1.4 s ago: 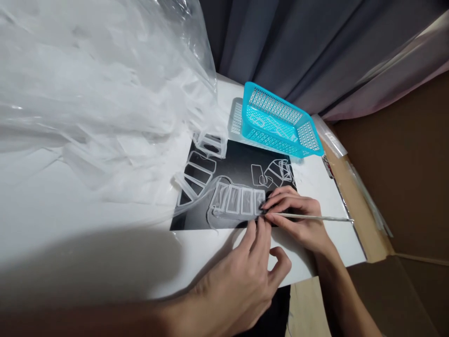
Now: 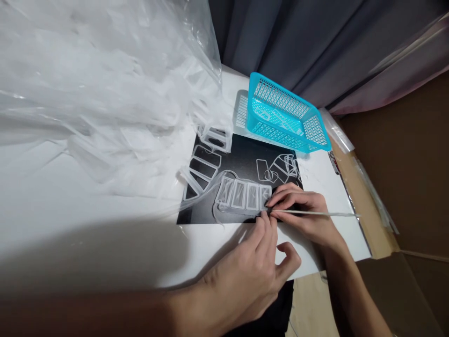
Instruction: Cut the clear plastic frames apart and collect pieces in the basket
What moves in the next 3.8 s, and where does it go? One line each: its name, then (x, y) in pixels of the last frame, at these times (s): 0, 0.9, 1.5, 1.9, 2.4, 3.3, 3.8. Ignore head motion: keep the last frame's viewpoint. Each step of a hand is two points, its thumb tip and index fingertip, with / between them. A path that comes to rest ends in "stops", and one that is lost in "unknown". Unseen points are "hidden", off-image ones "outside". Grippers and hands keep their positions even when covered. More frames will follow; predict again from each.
long thin craft knife: (312, 213) (320, 200) (354, 203) (319, 211) (313, 212) (319, 229) (314, 233)
right hand: (272, 213)/(275, 217) (286, 176)/(283, 184) (305, 186)/(308, 190) (272, 209)/(274, 212) (270, 211)/(271, 215) (271, 211)/(272, 219) (273, 209)/(267, 214)

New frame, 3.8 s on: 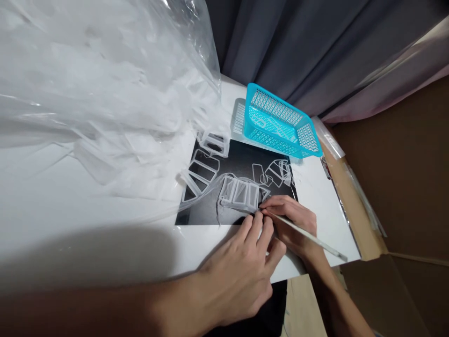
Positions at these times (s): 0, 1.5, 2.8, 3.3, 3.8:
long thin craft knife: (306, 234) (309, 233) (417, 199) (417, 184) (417, 199)
strip of clear plastic frames: (241, 194) (242, 193) (289, 179) (302, 171) (282, 183)
left hand: (274, 272)/(274, 241) (274, 274)/(276, 241) (283, 251)/(286, 229) (255, 194)/(247, 172) (270, 155)/(253, 157)
right hand: (268, 212)/(263, 216) (268, 210)/(267, 215) (332, 169)/(341, 175) (318, 163)/(326, 169) (328, 177)/(340, 184)

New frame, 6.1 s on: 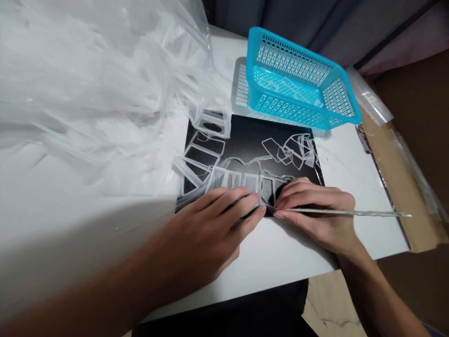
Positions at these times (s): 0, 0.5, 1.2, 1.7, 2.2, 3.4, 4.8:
long thin craft knife: (340, 212) (339, 217) (337, 220) (336, 208) (335, 206) (341, 232) (350, 218)
left hand: (234, 230)/(264, 212) (233, 228)/(264, 210) (233, 228)/(265, 209) (245, 229)/(267, 206) (240, 232)/(264, 210) (238, 230)/(263, 210) (242, 238)/(263, 213)
right hand: (275, 215)/(278, 213) (273, 213)/(276, 214) (272, 210)/(276, 216) (272, 206)/(278, 209) (273, 207)/(279, 211) (273, 208)/(277, 217) (277, 207)/(284, 211)

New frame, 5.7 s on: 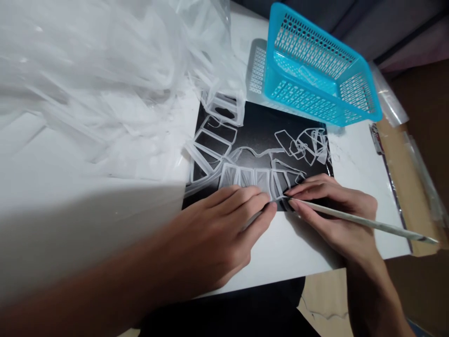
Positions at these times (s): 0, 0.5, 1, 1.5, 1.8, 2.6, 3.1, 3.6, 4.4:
long thin craft knife: (361, 221) (375, 268) (343, 237) (338, 237) (338, 243) (324, 253) (433, 193) (411, 82) (372, 283)
single clear plastic frame piece: hidden hidden hidden hidden hidden (283, 177) (362, 127) hidden hidden
left hand: (253, 233)/(275, 209) (252, 230)/(276, 201) (255, 231)/(275, 198) (258, 236)/(262, 220) (254, 232)/(269, 215) (261, 234)/(274, 208) (257, 234)/(273, 203) (254, 239)/(273, 207) (248, 243)/(264, 217)
right hand: (291, 202)/(294, 205) (290, 206)/(293, 217) (286, 197)/(286, 207) (286, 195)/(284, 204) (286, 195)/(282, 204) (298, 198)/(291, 200) (388, 134)/(381, 146) (361, 66)/(362, 73) (322, 199)/(322, 204)

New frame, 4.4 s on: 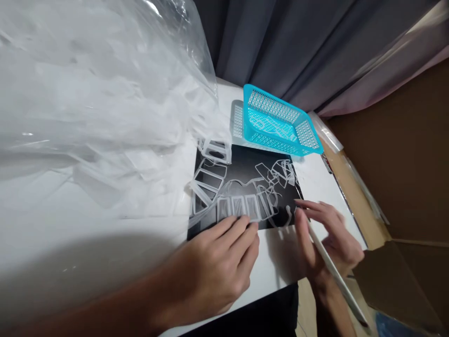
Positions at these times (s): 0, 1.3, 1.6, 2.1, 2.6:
long thin craft knife: (333, 268) (303, 233) (304, 234) (291, 275) (305, 221)
left hand: (248, 260)/(258, 235) (247, 265)/(253, 240) (248, 268)/(253, 240) (251, 273)/(254, 237) (248, 273)/(252, 238)
right hand: (296, 214)/(296, 217) (257, 223)/(260, 230) (256, 224)/(260, 232) (263, 233)/(253, 239) (282, 187)/(278, 192)

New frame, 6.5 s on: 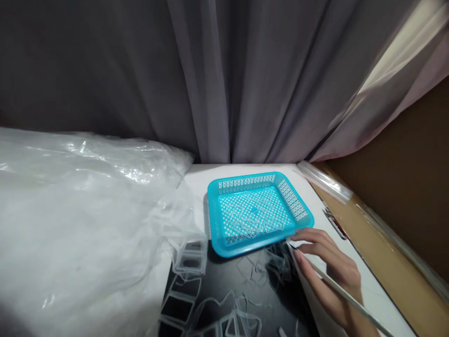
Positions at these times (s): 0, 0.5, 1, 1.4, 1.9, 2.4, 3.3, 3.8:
long thin craft knife: (340, 290) outside outside outside outside outside outside outside
strip of clear plastic frames: (224, 328) outside outside outside outside outside outside outside
right hand: (297, 248)/(295, 256) outside outside outside outside outside outside outside

